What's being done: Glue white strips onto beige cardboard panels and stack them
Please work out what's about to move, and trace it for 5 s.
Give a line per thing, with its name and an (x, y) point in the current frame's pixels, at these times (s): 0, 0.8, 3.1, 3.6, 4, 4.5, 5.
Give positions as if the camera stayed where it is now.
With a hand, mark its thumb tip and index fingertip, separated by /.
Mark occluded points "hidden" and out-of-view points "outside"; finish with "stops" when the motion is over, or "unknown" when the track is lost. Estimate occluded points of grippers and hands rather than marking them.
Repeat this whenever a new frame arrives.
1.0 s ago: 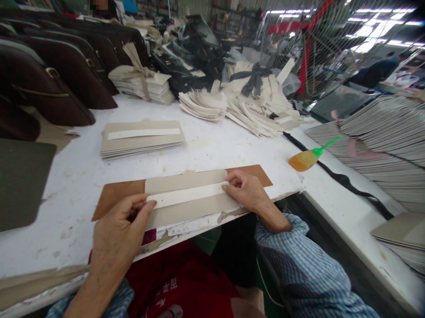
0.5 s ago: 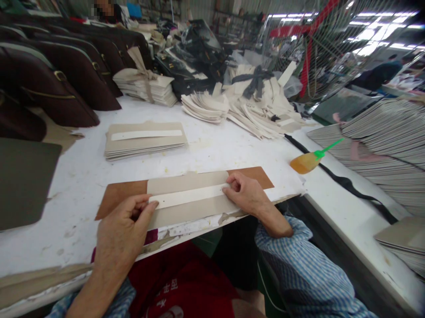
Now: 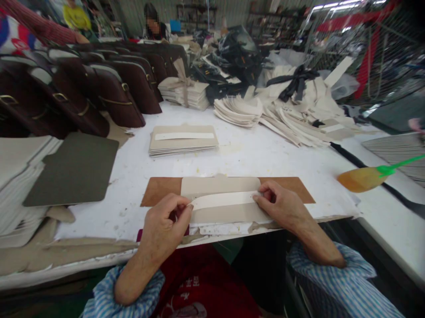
left hand: (188, 207)/(190, 213) (186, 197)/(187, 196) (209, 222)/(197, 204) (202, 219)/(196, 211) (204, 217)/(197, 209) (191, 217)/(198, 208) (190, 213)/(199, 209)
right hand: (257, 197)/(260, 195) (257, 197)/(261, 196) (258, 205)/(246, 200) (264, 189)/(249, 184) (197, 150)/(187, 153) (178, 138)/(171, 142) (177, 141)/(170, 145)

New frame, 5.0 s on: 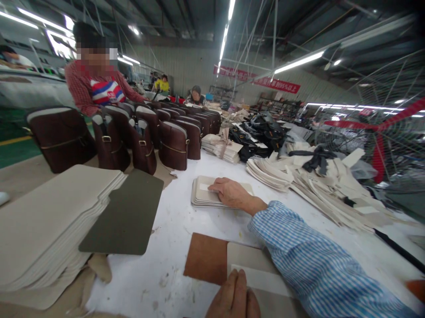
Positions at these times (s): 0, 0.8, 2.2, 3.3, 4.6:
white strip: (267, 282) (267, 282) (263, 271) (225, 185) (224, 190)
beige cardboard panel: (266, 285) (266, 285) (262, 275) (225, 186) (224, 191)
stack of beige panels: (216, 194) (216, 194) (216, 194) (216, 194) (225, 197)
left hand: (243, 299)/(251, 294) outside/(250, 291) (240, 300)/(227, 264) (219, 244)/(207, 222) (198, 191)/(193, 182)
right hand: (220, 192)/(211, 193) (216, 193)/(212, 194) (334, 304)/(324, 274) (250, 189)/(251, 185) unknown

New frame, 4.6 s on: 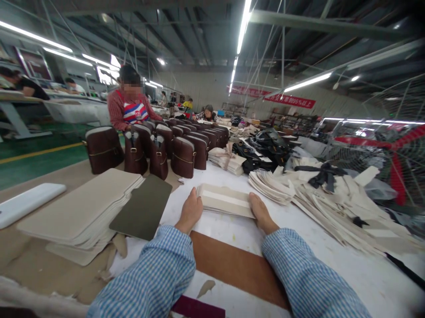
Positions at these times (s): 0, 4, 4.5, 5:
beige panel with olive back: (144, 207) (149, 207) (154, 206) (172, 218)
left hand: (201, 195)/(197, 188) (132, 218)/(135, 194) (144, 213)/(137, 197) (160, 211)/(154, 189)

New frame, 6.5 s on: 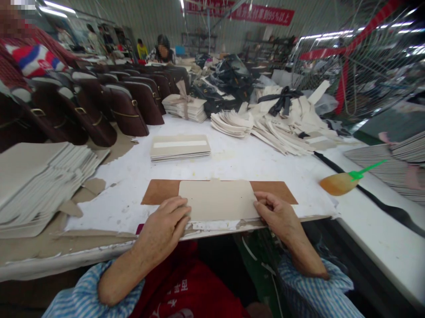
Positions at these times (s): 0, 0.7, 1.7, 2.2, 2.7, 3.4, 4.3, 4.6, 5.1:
glue bottle with green nozzle: (340, 183) (340, 183) (344, 181) (327, 179) (287, 199) (290, 195) (282, 189) (278, 186) (272, 181)
left hand: (186, 215)/(192, 210) (188, 214)/(191, 207) (208, 222)/(210, 215) (214, 223)/(214, 213) stops
right hand: (256, 202)/(252, 197) (254, 203)/(251, 198) (348, 179)/(360, 184) (315, 182)/(329, 174) (285, 198)/(292, 189) (282, 197)/(294, 185) (275, 187)/(285, 180) (271, 184)/(280, 178) (264, 180)/(274, 174)

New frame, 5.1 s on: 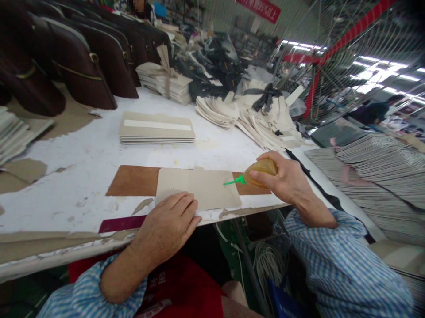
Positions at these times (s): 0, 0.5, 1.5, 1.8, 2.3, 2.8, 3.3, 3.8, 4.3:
glue bottle with green nozzle: (260, 173) (265, 178) (216, 172) (212, 173) (208, 170) (205, 171) (211, 173) (266, 164) (326, 175)
left hand: (199, 216)/(198, 204) (199, 216)/(198, 204) (200, 218)/(198, 207) (200, 218)/(198, 207) (200, 219)/(197, 208) (200, 219)/(197, 208) (200, 219)/(197, 208) (196, 218)/(197, 206) (181, 217)/(193, 214)
right hand: (250, 172)/(258, 166) (255, 176)/(262, 171) (207, 171)/(215, 166) (203, 173)/(211, 167) (199, 171)/(207, 161) (194, 173)/(203, 163) (201, 174)/(209, 163) (277, 153)/(266, 153) (335, 170)/(330, 172)

